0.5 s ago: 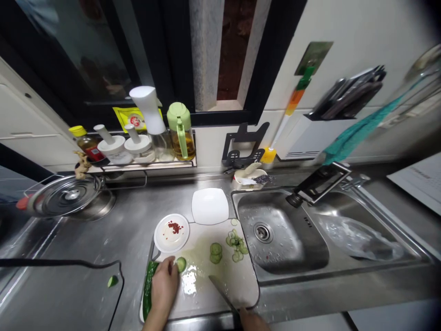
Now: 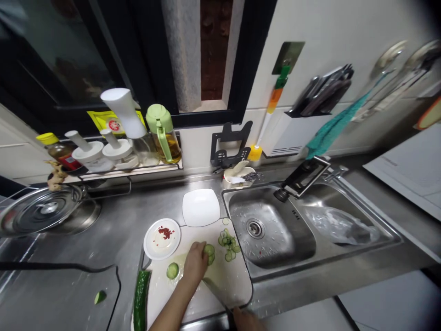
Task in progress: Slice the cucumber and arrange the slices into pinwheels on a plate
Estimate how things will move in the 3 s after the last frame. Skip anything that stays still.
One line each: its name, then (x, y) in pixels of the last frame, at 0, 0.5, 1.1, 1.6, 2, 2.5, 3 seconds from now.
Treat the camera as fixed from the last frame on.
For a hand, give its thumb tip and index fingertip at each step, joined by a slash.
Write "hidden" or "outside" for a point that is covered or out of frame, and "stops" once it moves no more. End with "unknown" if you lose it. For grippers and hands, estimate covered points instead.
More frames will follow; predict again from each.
thin cucumber slice: (208, 250) (211, 251) (197, 275) stops
left hand: (203, 254)/(206, 243) (204, 253)/(209, 250) (188, 276)/(193, 278) (187, 279)/(193, 273) (187, 279)/(193, 273) (187, 275)/(193, 275) (187, 274)/(192, 276)

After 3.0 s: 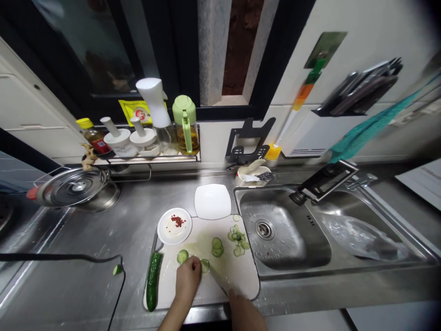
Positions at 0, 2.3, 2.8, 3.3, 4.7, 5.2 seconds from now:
thin cucumber slice: (205, 266) (183, 257) (183, 257) (183, 257) (183, 257) hidden
thin cucumber slice: hidden (215, 249) (217, 252) (203, 264) (202, 263) (183, 256)
left hand: (196, 263)/(201, 266) (214, 245)/(212, 244) (210, 247)/(212, 248) (196, 262)/(200, 267) (196, 260)/(200, 264) (176, 256)/(178, 257)

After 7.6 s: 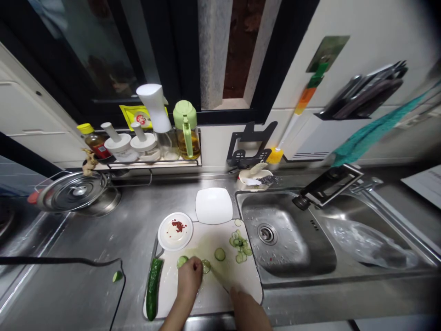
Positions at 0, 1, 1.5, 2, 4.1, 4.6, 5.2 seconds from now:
kitchen knife: (223, 281) (227, 289) hidden hidden hidden (221, 282) (221, 283)
thin cucumber slice: (205, 266) (205, 264) (184, 262) (190, 259) (182, 261) stops
thin cucumber slice: (220, 254) (220, 254) (220, 254) (220, 254) (205, 266) stops
left hand: (198, 262)/(202, 268) (198, 262)/(202, 267) (176, 261)/(179, 263) (189, 256)/(190, 250) (197, 264)/(202, 268) stops
right hand: (240, 303)/(229, 298) (249, 316)/(234, 301) unknown

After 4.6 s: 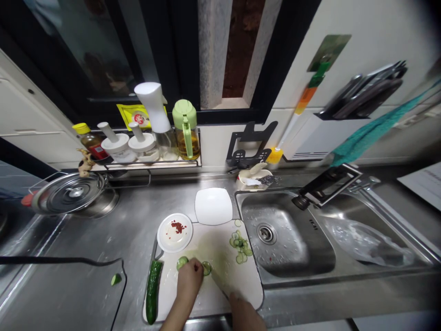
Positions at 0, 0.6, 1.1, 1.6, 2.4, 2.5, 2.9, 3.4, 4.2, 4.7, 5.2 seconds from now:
kitchen knife: (222, 284) (222, 285) hidden hidden (248, 257) (249, 257) (245, 251) stops
white square plate: (214, 207) (214, 207) (214, 207) (214, 207) (214, 207) (214, 207) (214, 207) (214, 207) (215, 207) (215, 251) (215, 264)
thin cucumber slice: (206, 268) (206, 268) (198, 263) (183, 262) (183, 263) (183, 262) (184, 263) hidden hidden hidden (183, 262)
left hand: (198, 265)/(202, 270) (198, 265)/(202, 270) (193, 263)/(196, 269) (175, 263)/(178, 265) (176, 264)/(178, 263) (176, 264)/(178, 263) (179, 262)/(179, 257) (198, 228)/(197, 222) (200, 214)/(197, 212) (193, 262)/(192, 252) (193, 277)/(191, 268)

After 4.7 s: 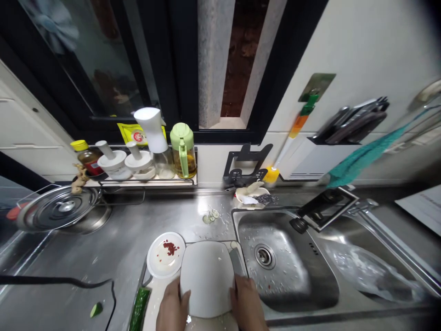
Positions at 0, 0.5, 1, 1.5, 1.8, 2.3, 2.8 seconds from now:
white square plate: (207, 279) (207, 294) (206, 295) stops
thin cucumber slice: hidden (172, 290) (172, 290) (172, 290) (171, 290) (172, 291) (191, 290)
left hand: (183, 291)/(182, 278) (182, 309)/(180, 297) (182, 311)/(181, 295) (173, 302)/(176, 304) (165, 291)/(166, 280) (165, 290)/(169, 291) (183, 292)/(186, 295)
right hand: (237, 288)/(231, 281) (237, 306)/(232, 300) (238, 307)/(232, 299) (237, 311)/(230, 299) (236, 311)/(230, 299) (235, 308)/(230, 297) (201, 295)/(193, 284)

